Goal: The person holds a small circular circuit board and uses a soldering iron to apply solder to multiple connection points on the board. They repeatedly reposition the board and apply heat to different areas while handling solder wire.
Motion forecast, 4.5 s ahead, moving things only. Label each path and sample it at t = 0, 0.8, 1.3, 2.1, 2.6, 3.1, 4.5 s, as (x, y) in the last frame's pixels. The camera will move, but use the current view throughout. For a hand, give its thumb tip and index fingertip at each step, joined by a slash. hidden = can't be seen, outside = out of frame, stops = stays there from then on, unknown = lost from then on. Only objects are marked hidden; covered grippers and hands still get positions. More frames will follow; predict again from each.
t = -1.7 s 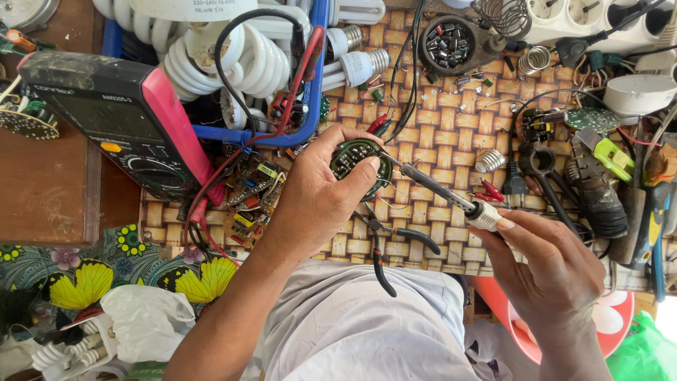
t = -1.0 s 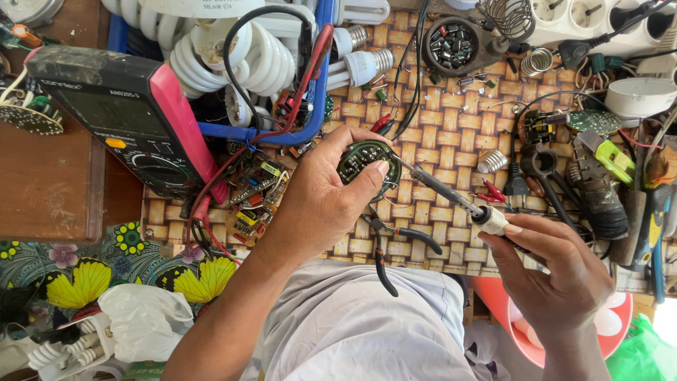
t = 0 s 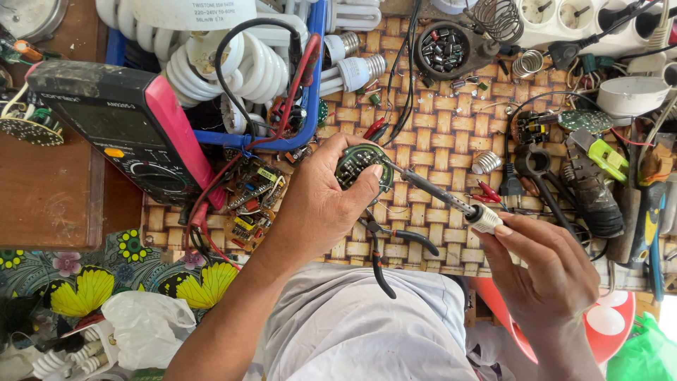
round green circuit board: (364, 173) (362, 170) (363, 167) (363, 163) (386, 172) (385, 178) (383, 177)
soldering iron: (482, 218) (481, 215) (483, 213) (534, 185) (446, 176) (443, 178) (445, 171)
left hand: (375, 168)/(374, 161) (375, 164)/(376, 161) (376, 161)/(379, 156) (378, 157)/(382, 145) (398, 164)/(398, 156) (393, 173)/(404, 157) (394, 169)/(403, 158)
right hand: (481, 232)/(502, 235) (483, 226)/(499, 231) (485, 225)/(497, 228) (525, 199)/(558, 211) (414, 195)/(419, 190) (414, 193)/(420, 199) (413, 191)/(421, 200)

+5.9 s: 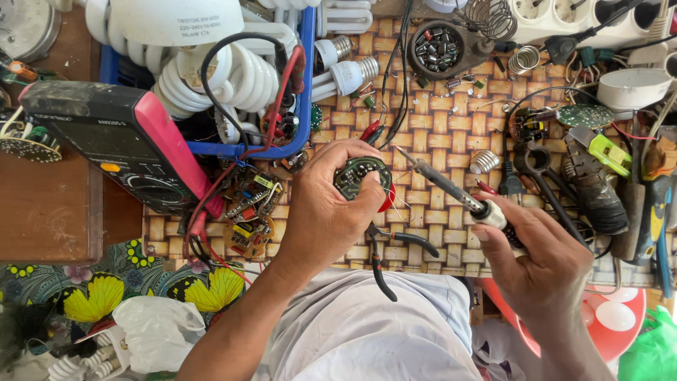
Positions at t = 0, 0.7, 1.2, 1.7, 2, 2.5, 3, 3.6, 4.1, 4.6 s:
left hand: (369, 175)/(377, 161) (374, 182)/(378, 167) (374, 184)/(377, 173) (371, 185)/(375, 177) (369, 186)/(373, 177) (370, 185)/(374, 176) (371, 183)/(375, 176) (373, 185)/(375, 177) (369, 187)/(374, 166) (369, 182)/(370, 164)
right hand: (482, 227)/(491, 198) (476, 229)/(491, 210) (477, 230)/(496, 211) (478, 229)/(499, 210) (479, 226)/(500, 207) (480, 224)/(500, 207) (482, 225)/(503, 209) (478, 226)/(502, 210) (471, 220)/(494, 205) (474, 222)/(491, 199)

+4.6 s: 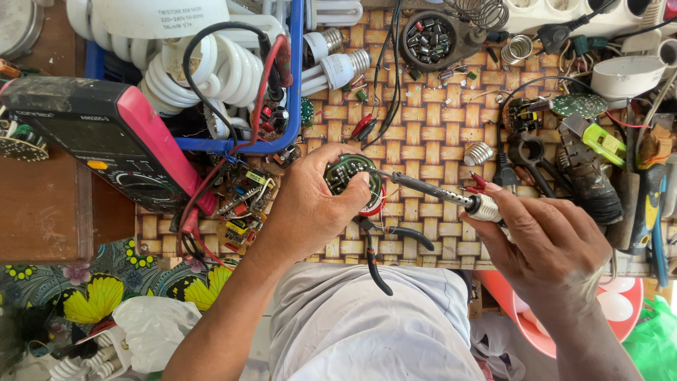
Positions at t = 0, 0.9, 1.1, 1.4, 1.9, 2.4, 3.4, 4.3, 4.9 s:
round green circuit board: (352, 181) (353, 180) (354, 180) (352, 177) (355, 182) (356, 185) (336, 183) (303, 184) (363, 183)
soldering iron: (482, 207) (478, 205) (477, 205) (475, 204) (494, 193) (475, 205) (449, 129) stops
red and white solder spool: (371, 202) (371, 202) (371, 202) (371, 202) (371, 202) (371, 202) (371, 202) (429, 179) (387, 179)
left hand: (363, 175)/(364, 158) (364, 170)/(363, 183) (364, 170)/(361, 183) (362, 169)/(359, 179) (364, 175)/(366, 162) (363, 180)/(364, 168) (341, 172)/(347, 159) (269, 180)/(302, 145) (384, 163)/(374, 153)
right hand: (469, 214)/(486, 191) (469, 210)/(486, 189) (468, 211)/(486, 189) (466, 209)/(484, 189) (482, 193)/(508, 182) (465, 215)/(482, 193) (446, 146)/(468, 129) (451, 175)/(453, 163) (495, 159)/(499, 147)

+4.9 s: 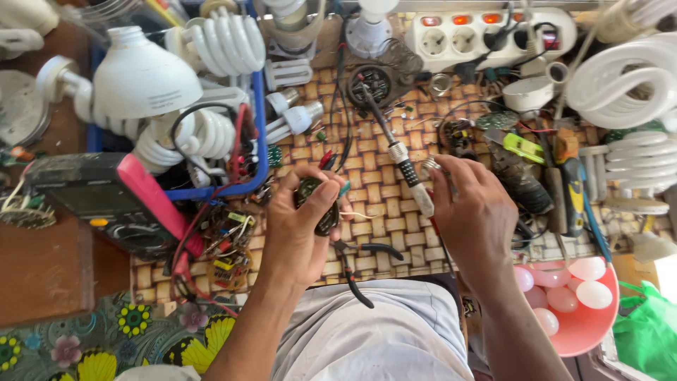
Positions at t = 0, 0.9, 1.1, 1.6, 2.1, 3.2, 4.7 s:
round green circuit board: (317, 205) (366, 197) (357, 206) (341, 222) (332, 223) (330, 226) (349, 225)
red and white solder spool: (339, 201) (302, 209) stops
metal bulb screw base: (431, 166) (475, 111) stops
left hand: (330, 186)/(324, 180) (355, 165)/(380, 174) (351, 180)/(371, 179) (329, 211)/(346, 207) (323, 193)/(351, 193) (320, 202)/(359, 206) (346, 227)/(340, 204)
right hand: (429, 172)/(429, 162) (428, 191)/(416, 176) (419, 209)/(410, 175) (379, 237)/(372, 218) (378, 239)/(371, 229) (417, 218)/(416, 212) (377, 233)/(376, 230)

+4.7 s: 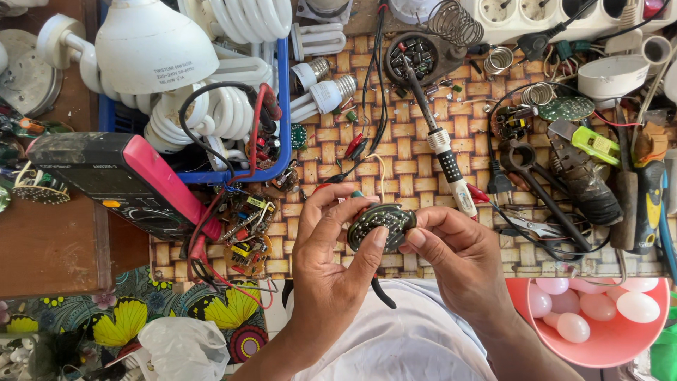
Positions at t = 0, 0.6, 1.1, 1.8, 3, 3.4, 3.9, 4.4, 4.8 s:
round green circuit board: (381, 228) (355, 219) (359, 251) (342, 258) (324, 234) (313, 226) (309, 222) (305, 223) (304, 238)
soldering iron: (439, 141) (439, 141) (439, 141) (439, 140) (474, 228) (473, 241) (468, 243) stops
left hand: (380, 234)/(374, 204) (363, 219)/(359, 192) (364, 261)/(369, 232) (321, 259)/(358, 228) (325, 221)/(323, 190) (317, 217)/(320, 192) (312, 210)/(316, 189) (302, 205)/(316, 189) (290, 227)/(311, 199)
right hand: (412, 237)/(410, 232) (399, 230)/(395, 228) (436, 169)/(453, 152) (435, 160)/(455, 144) (469, 241)/(487, 215) (464, 253)/(481, 227) (455, 254)/(472, 229) (456, 250)/(470, 227) (455, 259)/(471, 233)

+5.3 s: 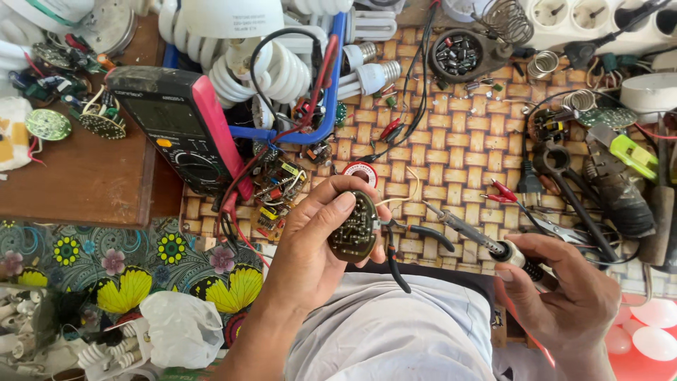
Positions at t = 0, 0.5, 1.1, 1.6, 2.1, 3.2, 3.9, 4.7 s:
round green circuit board: (352, 225) (353, 231) (350, 223) (348, 222) (350, 225) (355, 230) (362, 231) (366, 233)
soldering iron: (509, 254) (507, 260) (489, 265) (481, 260) (482, 262) (484, 264) (485, 266) (486, 269)
left hand: (349, 199)/(368, 198) (353, 208)/(372, 206) (345, 208)/(355, 186) (339, 210)/(356, 192) (343, 213)/(359, 195) (351, 214)/(368, 202) (355, 214)/(369, 202) (354, 211)/(374, 204)
right hand: (502, 265)/(520, 241) (503, 271)/(519, 244) (483, 281)/(500, 252) (473, 275)/(491, 247) (476, 275)/(493, 247) (477, 280)/(493, 250) (475, 285)/(493, 255) (475, 286)/(496, 259)

